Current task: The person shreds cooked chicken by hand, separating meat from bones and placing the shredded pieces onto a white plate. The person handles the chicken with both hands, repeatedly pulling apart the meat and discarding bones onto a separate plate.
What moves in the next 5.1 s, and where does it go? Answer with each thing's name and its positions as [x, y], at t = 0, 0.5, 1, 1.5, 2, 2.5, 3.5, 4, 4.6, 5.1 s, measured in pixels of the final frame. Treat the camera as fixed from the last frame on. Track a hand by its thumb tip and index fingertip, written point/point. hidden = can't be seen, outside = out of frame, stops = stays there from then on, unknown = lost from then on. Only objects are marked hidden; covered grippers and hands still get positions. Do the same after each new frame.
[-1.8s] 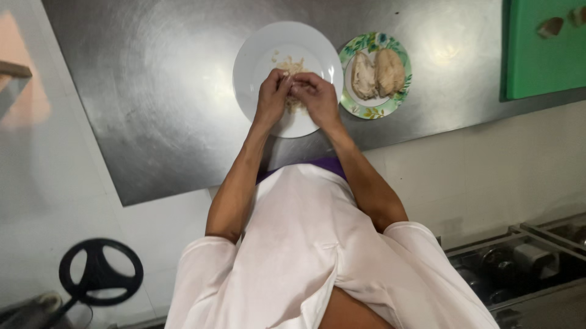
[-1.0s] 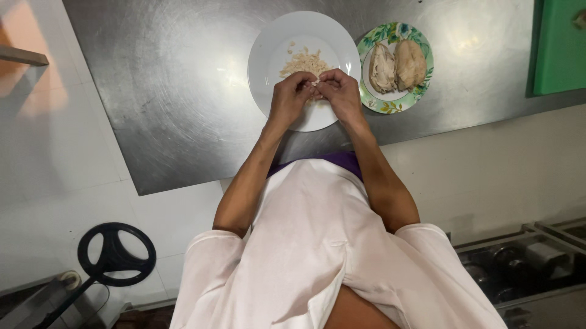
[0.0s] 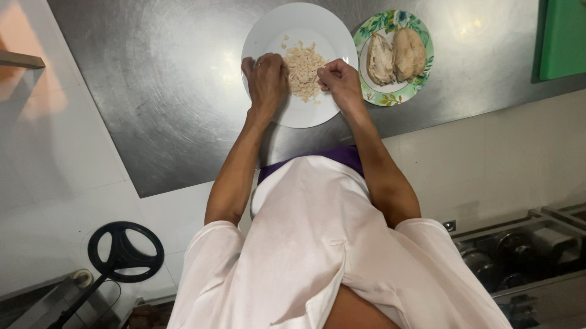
partly torn cooked chicken breast: [380, 58] [380, 58] [380, 58] [380, 58] [380, 58] [380, 58] [380, 58] [380, 58] [384, 78] [387, 87]
left hand: [279, 67]/[282, 74] [282, 57]/[284, 48] [303, 70]/[300, 69] [309, 71]/[305, 65] [307, 69]/[307, 66] [294, 75]/[289, 73] [271, 76]/[276, 68] [339, 93]/[340, 82] [372, 90]/[385, 63] [376, 96]/[390, 67]
right hand: [319, 70]/[322, 73] [322, 77]/[321, 67] [315, 70]/[315, 61] [312, 62]/[313, 68] [318, 48]/[310, 46] [317, 68]/[317, 63] [321, 95]/[321, 88] [391, 84]/[398, 76] [390, 90]/[395, 67] [387, 101]/[391, 85]

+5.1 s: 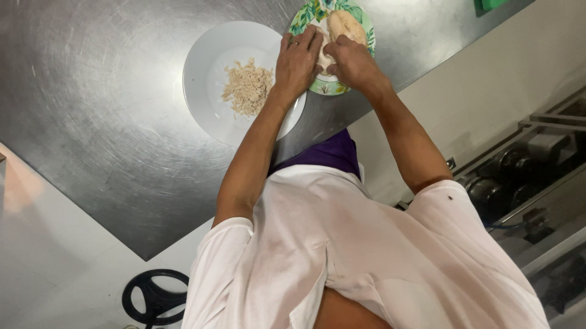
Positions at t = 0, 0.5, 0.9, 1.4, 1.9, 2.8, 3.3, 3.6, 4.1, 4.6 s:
partly torn cooked chicken breast: [325, 55] [326, 51] [333, 48] [322, 49] [307, 51] stops
small chunk of chicken meat: hidden [349, 60] [375, 40] [292, 48] [252, 70] [233, 86] [232, 94] [228, 89] [222, 92] [220, 92]
left hand: [319, 68]/[319, 33] [313, 66]/[316, 33] [333, 66]/[337, 41] [295, 61]/[286, 34] [254, 75]/[250, 68] [222, 78]/[224, 80] [235, 82]/[237, 81] [225, 82]/[226, 81] stops
right hand: [330, 70]/[327, 53] [340, 61]/[344, 57] [361, 35]/[367, 30] [307, 63]/[293, 35] [259, 71]/[257, 63] [240, 94]/[247, 97] [260, 97]/[254, 80] [319, 79]/[322, 73] [287, 76]/[292, 76] [291, 76]/[288, 72]

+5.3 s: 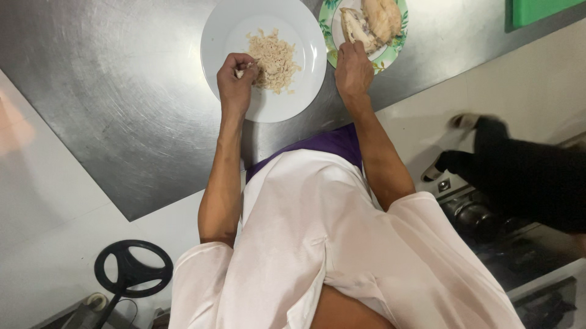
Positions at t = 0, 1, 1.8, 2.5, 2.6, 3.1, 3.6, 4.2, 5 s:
small chunk of chicken meat: [247, 69] [234, 60] [240, 56] [239, 52] [244, 57] [258, 57] [255, 57] [264, 56] [264, 56]
left hand: [255, 67]/[255, 63] [241, 48]/[239, 44] [248, 46]/[248, 43] [251, 46]/[247, 39] [254, 47]/[251, 43] [252, 48]/[257, 43] [254, 49]/[258, 50] [266, 62]/[261, 45] [265, 54]/[264, 52]
right hand: [340, 50]/[342, 49] [271, 57]/[274, 57] [272, 40]/[272, 44] [266, 53]/[270, 59] [269, 49]/[274, 58] [272, 48]/[270, 44] [265, 55]/[270, 57] [272, 60]/[274, 58] [273, 51]/[267, 57]

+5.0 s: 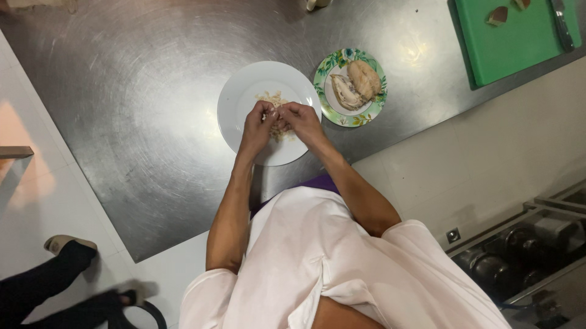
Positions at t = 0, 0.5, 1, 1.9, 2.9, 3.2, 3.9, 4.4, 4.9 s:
left hand: [275, 112]/[274, 111] [270, 117]/[265, 117] [260, 118]/[258, 99] [282, 116]/[283, 112] [271, 115]/[267, 119] [273, 122]/[270, 111] [271, 125]/[270, 117] [261, 119]/[263, 115] [258, 122]/[259, 111]
right hand: [281, 110]/[276, 114] [283, 120]/[285, 123] [283, 121]/[278, 113] [282, 116]/[284, 112] [277, 119]/[283, 119] [287, 132]/[285, 117] [292, 126]/[297, 125] [326, 76]/[331, 69] [325, 24]/[332, 20]

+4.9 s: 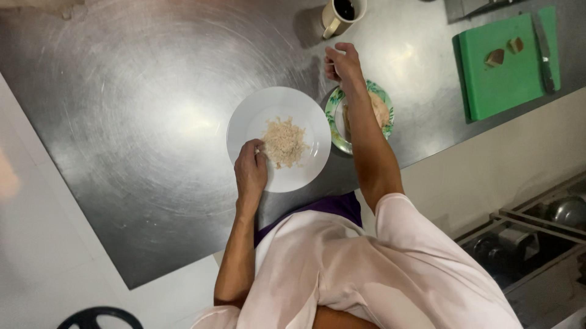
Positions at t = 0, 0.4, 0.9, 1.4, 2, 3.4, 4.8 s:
cream mug of dark liquid: [342, 14] [352, 12] [310, 46] [291, 55] stops
left hand: [259, 153]/[260, 141] [255, 153]/[257, 140] [264, 149]/[265, 140] [268, 147]/[271, 142] [275, 144]/[275, 141] [282, 138]/[282, 133] [280, 132]/[281, 130]
right hand: [331, 48]/[337, 43] [342, 13]/[333, 22] [304, 67]/[304, 76] [336, 26]/[341, 2] [280, 148]/[279, 143] [287, 141]/[288, 140] [281, 147]/[279, 130]

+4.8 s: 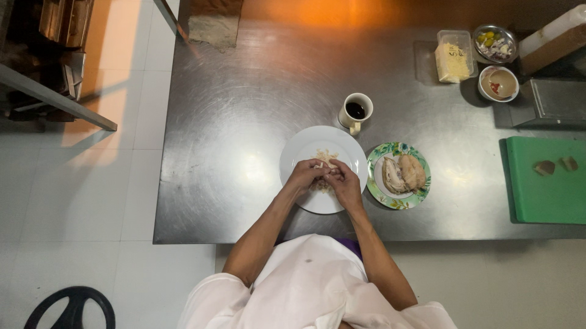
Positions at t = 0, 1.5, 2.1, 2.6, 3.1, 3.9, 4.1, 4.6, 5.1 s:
right hand: [326, 176]/[328, 163] [333, 170]/[332, 169] [331, 175]/[336, 175] [334, 169]/[332, 166] [335, 168]/[336, 169] [330, 171]/[332, 166] [335, 170]/[336, 164] [332, 168]/[337, 168] [335, 174]/[336, 170]

